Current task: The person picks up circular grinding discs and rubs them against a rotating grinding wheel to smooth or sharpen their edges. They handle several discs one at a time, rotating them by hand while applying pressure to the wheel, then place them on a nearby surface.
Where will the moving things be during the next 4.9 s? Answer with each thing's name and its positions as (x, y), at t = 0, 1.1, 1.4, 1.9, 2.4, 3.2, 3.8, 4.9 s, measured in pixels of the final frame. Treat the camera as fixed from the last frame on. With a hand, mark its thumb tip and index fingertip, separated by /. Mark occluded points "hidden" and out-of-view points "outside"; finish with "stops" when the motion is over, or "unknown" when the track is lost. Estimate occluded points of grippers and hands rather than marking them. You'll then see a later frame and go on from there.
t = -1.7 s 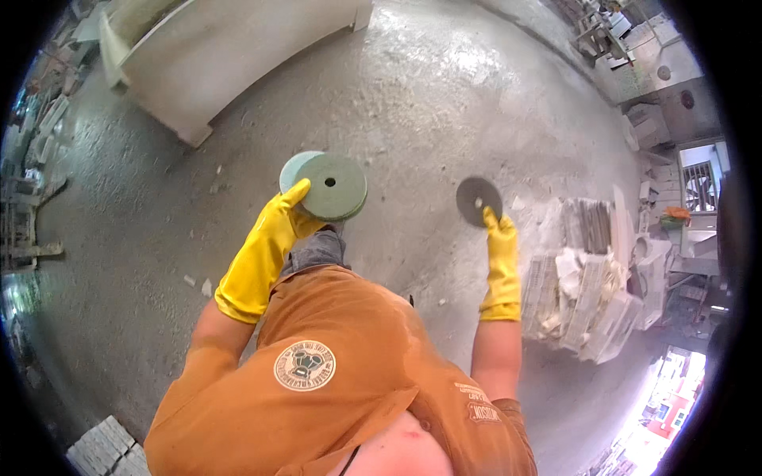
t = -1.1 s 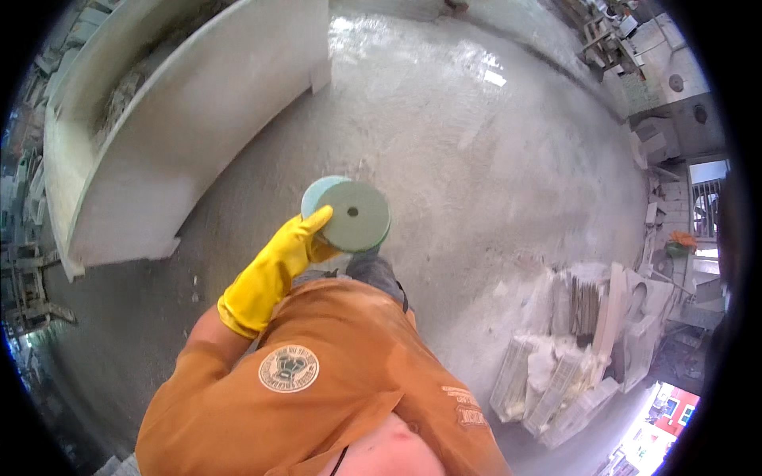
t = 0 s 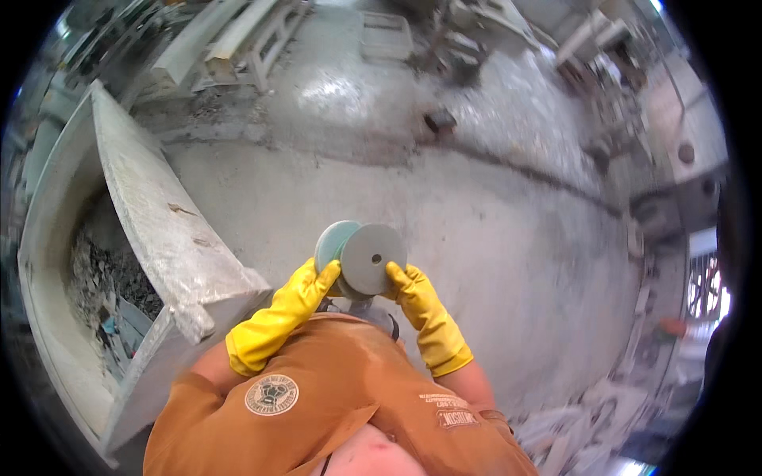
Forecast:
light blue grinding disc: (338, 248) outside outside outside outside outside hidden hidden
stack of green grinding discs: (358, 267) (398, 11) outside outside outside stops
gray grinding disc: (375, 258) (405, 6) outside outside outside stops
left hand: (339, 264)/(339, 260) outside outside outside outside outside outside outside
right hand: (395, 266)/(382, 266) (411, 4)/(409, 11) outside outside outside outside unknown

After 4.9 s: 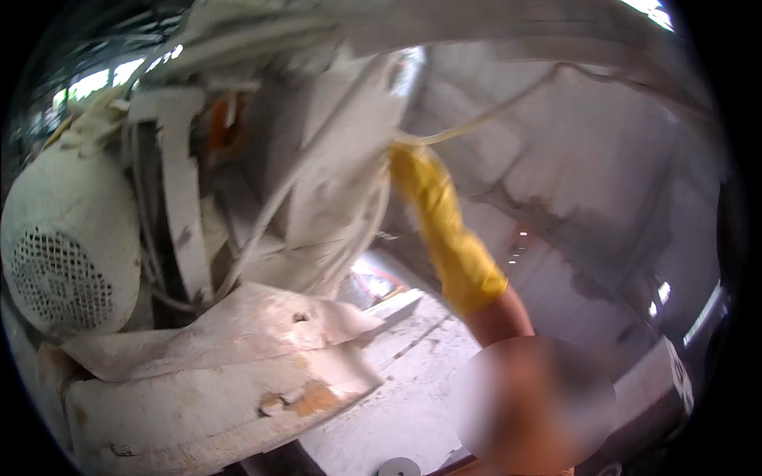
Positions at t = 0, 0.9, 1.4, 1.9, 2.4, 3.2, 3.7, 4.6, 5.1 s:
light blue grinding disc: hidden outside outside outside outside outside outside (236, 475) (223, 447)
flexible segmented water nozzle: hidden hidden hidden hidden outside (115, 471) outside outside outside
left hand: (277, 438)/(278, 431) outside outside outside outside (165, 472)/(165, 454) outside/(177, 475) outside/(230, 474) (211, 451)/(222, 445)
right hand: (419, 157)/(401, 152) (627, 285)/(641, 262) (593, 380)/(611, 348) outside outside outside outside outside/(248, 474) (230, 451)/(228, 441)

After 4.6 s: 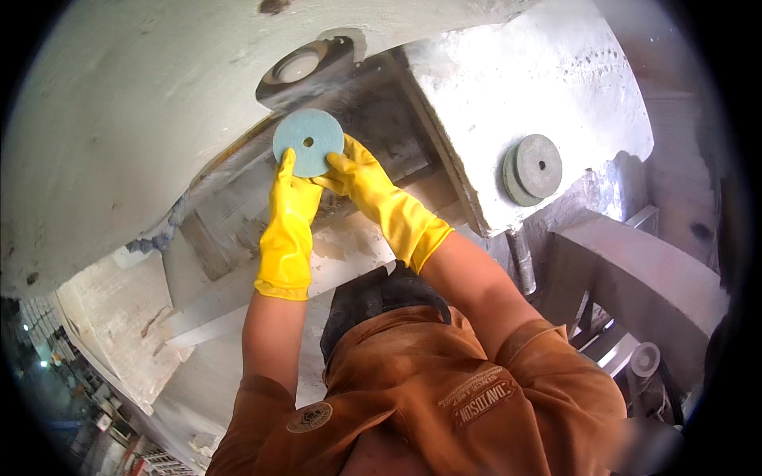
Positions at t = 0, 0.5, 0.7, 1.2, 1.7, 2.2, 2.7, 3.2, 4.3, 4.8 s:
light blue grinding disc: (308, 142) (294, 99) (293, 101) (297, 115) (309, 93) (303, 110) (311, 94) (313, 98) (313, 88) (321, 97)
left hand: (287, 154)/(301, 145) (276, 110)/(294, 101) (274, 112)/(291, 103) (289, 134)/(292, 119) (288, 106)/(299, 97) (297, 129)/(298, 113) (299, 111)/(303, 97) (307, 117)/(304, 100) (306, 100)/(311, 92) (319, 122)/(316, 105)
right hand: (330, 155)/(326, 135) (302, 98)/(302, 86) (302, 99)/(302, 87) (316, 121)/(316, 105) (311, 93)/(313, 82) (322, 117)/(323, 101) (322, 99)/(324, 88) (330, 107)/(331, 93) (334, 82)/(336, 74) (345, 104)/(345, 90)

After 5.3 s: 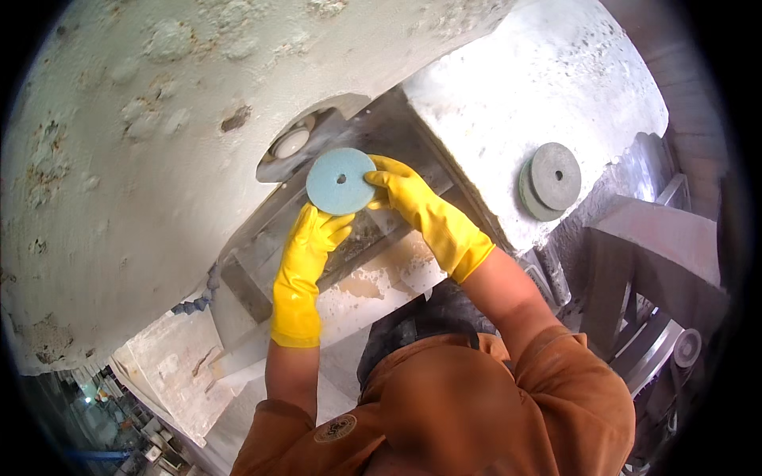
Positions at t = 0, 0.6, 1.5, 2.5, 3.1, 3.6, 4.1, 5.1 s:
light blue grinding disc: (341, 180) (320, 159) (319, 159) (327, 148) (324, 146) (329, 175) (318, 164) (315, 164)
left hand: (325, 212)/(334, 193) (317, 180)/(321, 167) (318, 179)/(321, 167) (324, 167)/(332, 156) (325, 163)/(327, 153) (311, 201)/(327, 190) (315, 180)/(322, 168) (314, 180)/(318, 167)
right hand: (367, 174)/(357, 161) (337, 173)/(338, 151) (336, 171)/(337, 147) (343, 159)/(349, 136) (339, 149)/(342, 132) (351, 167)/(344, 153) (330, 171)/(333, 151) (332, 172)/(335, 148)

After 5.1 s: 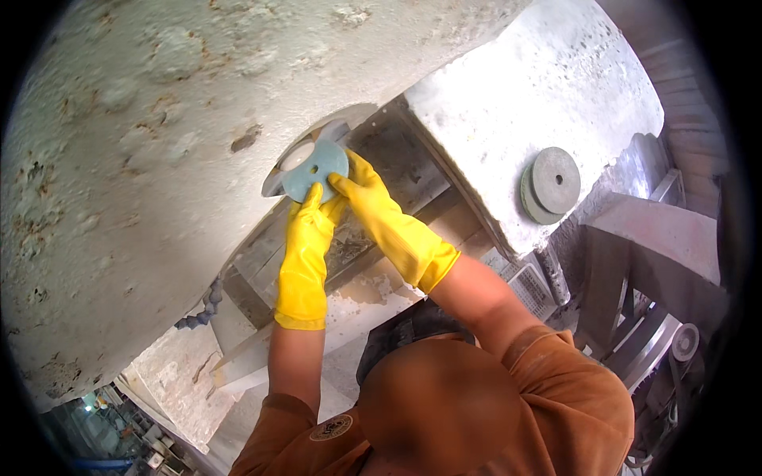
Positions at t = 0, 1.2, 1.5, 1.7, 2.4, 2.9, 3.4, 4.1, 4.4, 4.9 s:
light blue grinding disc: (316, 170) (323, 164) (327, 156) (325, 146) (332, 155) (324, 173) (312, 157) (288, 184) (296, 185) (284, 177)
left hand: (315, 187)/(318, 173) (324, 182)/(326, 168) (329, 176)/(333, 162) (324, 164)/(332, 153) (338, 175)/(338, 161) (330, 193)/(330, 179) (297, 172)/(311, 160) (292, 204)/(293, 185) (310, 208)/(305, 188) (281, 187)/(302, 173)
right hand: (333, 178)/(335, 154) (341, 172)/(343, 149) (343, 165)/(344, 141) (339, 149)/(344, 129) (351, 159)/(353, 138) (347, 183)/(348, 164) (310, 168)/(311, 149) (301, 199)/(303, 174) (319, 204)/(320, 178) (295, 181)/(306, 160)

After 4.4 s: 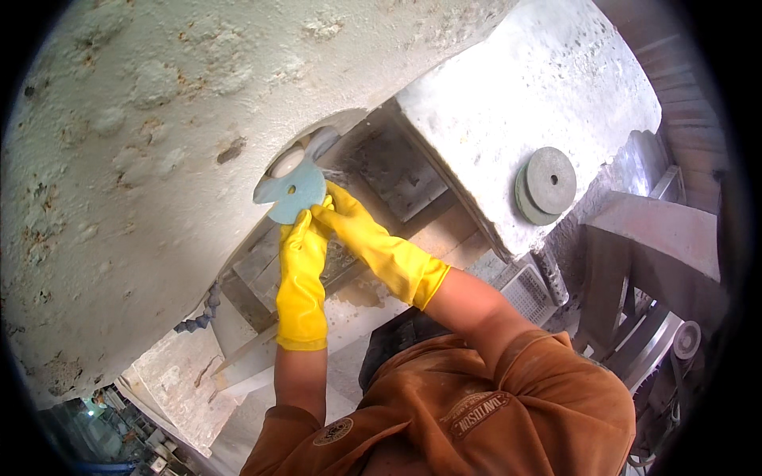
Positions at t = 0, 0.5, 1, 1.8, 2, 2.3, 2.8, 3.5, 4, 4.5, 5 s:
light blue grinding disc: (292, 190) (281, 182) (286, 195) (275, 185) (282, 192) (287, 192) (278, 187) (283, 186) (272, 185) (283, 192) (305, 197)
left hand: (306, 213)/(301, 193) (278, 192)/(298, 178) (292, 220)/(301, 200) (270, 193)/(292, 182) (280, 212)/(294, 195) (287, 218)/(291, 197) (268, 197)/(286, 186) (273, 202)/(287, 186) (287, 189)/(285, 183) (281, 214)/(285, 195) (302, 226)/(302, 201)
right hand: (314, 208)/(316, 183) (291, 186)/(302, 164) (308, 216)/(309, 190) (287, 190)/(291, 172) (303, 204)/(298, 190) (310, 194)/(307, 180) (287, 186)/(291, 175) (292, 193)/(290, 176) (274, 181)/(280, 165) (292, 210)/(293, 191) (327, 222)/(323, 199)

